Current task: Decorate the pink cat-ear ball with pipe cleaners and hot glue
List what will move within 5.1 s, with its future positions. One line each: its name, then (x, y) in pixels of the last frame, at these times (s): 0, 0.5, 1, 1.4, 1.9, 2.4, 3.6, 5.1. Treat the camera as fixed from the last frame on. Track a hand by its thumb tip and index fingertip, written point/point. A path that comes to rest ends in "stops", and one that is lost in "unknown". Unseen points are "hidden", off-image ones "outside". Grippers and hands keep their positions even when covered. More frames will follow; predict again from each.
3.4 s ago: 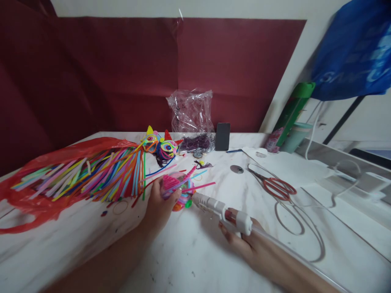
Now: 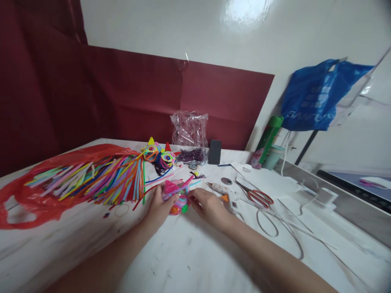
left hand: (179, 193)/(173, 184) (180, 194)/(174, 184) (181, 198)/(171, 185) (180, 198)/(172, 185) (181, 198)/(173, 185) (182, 199)/(174, 185) (171, 188)/(168, 182) (179, 199)/(169, 180)
right hand: (192, 200)/(188, 200) (191, 205)/(183, 204) (192, 207)/(184, 206) (191, 206)/(187, 209) (191, 207)/(185, 208) (192, 207)/(186, 208) (196, 192)/(195, 192) (194, 198)/(197, 198)

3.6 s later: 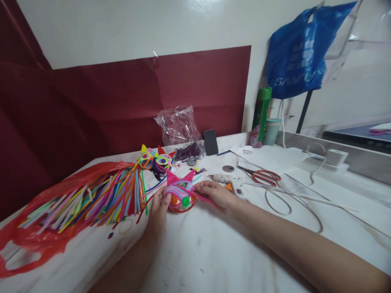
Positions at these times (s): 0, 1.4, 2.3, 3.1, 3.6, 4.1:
pink cat-ear ball: (180, 194) (179, 197) (180, 202) stops
left hand: (168, 192)/(166, 186) (179, 202)/(166, 185) (173, 200)/(167, 190) (174, 197)/(169, 189) (171, 196)/(168, 188) (178, 198)/(169, 190)
right hand: (194, 190)/(195, 190) (193, 197)/(197, 196) (194, 203)/(197, 201) stops

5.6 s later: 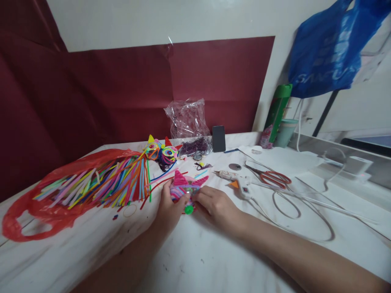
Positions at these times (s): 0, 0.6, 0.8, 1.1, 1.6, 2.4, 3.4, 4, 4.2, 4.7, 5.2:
right hand: (194, 203)/(193, 206) (198, 194)/(199, 201) (201, 192)/(199, 200) (200, 193)/(198, 199) (199, 193)/(197, 197) (196, 188)/(200, 182) (194, 190)/(201, 194) (196, 193)/(200, 191) (195, 190)/(201, 185) (196, 191)/(203, 191) (198, 193)/(203, 193)

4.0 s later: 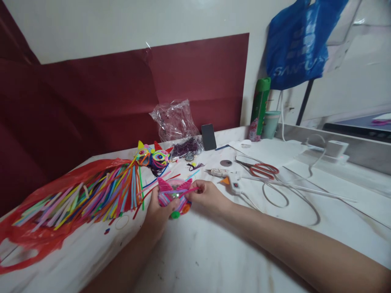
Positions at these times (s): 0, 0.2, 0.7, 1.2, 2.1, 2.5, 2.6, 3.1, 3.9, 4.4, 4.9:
left hand: (179, 198)/(168, 184) (177, 197)/(165, 184) (179, 200)/(165, 183) (180, 200)/(166, 183) (180, 200)/(171, 185) (179, 199)/(170, 186) (179, 199)/(169, 186) (180, 199)/(170, 186) (174, 194)/(162, 183) (172, 194)/(160, 182) unknown
right hand: (186, 196)/(190, 194) (185, 194)/(191, 187) (186, 195)/(194, 193) (188, 196)/(194, 196) (185, 196)/(194, 197) (187, 194)/(192, 196) (185, 193)/(191, 197) (189, 196)/(193, 199) (192, 189)/(197, 195) (188, 193)/(194, 192) (186, 196)/(191, 194)

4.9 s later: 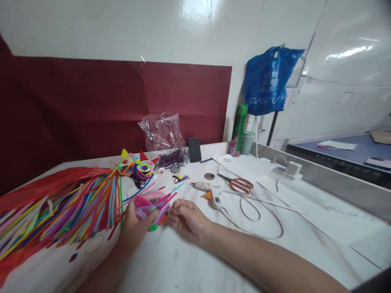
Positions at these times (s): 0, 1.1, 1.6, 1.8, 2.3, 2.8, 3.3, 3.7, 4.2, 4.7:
white hot glue gun: (208, 190) (199, 189) (207, 189) (207, 190) (215, 181) (192, 215) (192, 217) stops
right hand: (171, 214)/(176, 211) (198, 190)/(200, 193) (207, 196)/(217, 203) (210, 194)/(217, 202) (208, 193)/(217, 199) (192, 230)/(187, 233) (194, 229)/(191, 236) (194, 229)/(192, 239) (196, 229)/(195, 239) (194, 231)/(197, 240)

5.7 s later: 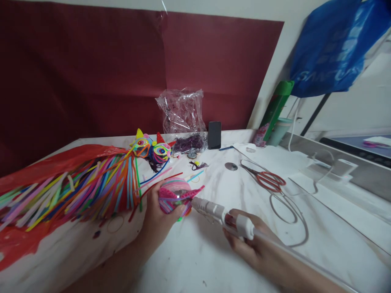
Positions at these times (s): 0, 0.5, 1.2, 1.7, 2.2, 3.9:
white hot glue gun: (221, 216) (220, 218) (221, 219) (221, 219) (221, 220) (244, 185)
right hand: (227, 230)/(233, 241) (227, 233)/(234, 244) (229, 231)/(235, 246) (231, 232)/(235, 246) (231, 233)/(236, 245) (239, 187)/(237, 189)

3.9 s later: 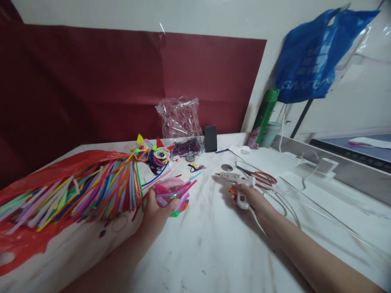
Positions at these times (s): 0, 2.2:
white hot glue gun: (238, 183) (229, 184)
right hand: (234, 186)/(233, 187) (188, 199)/(192, 202)

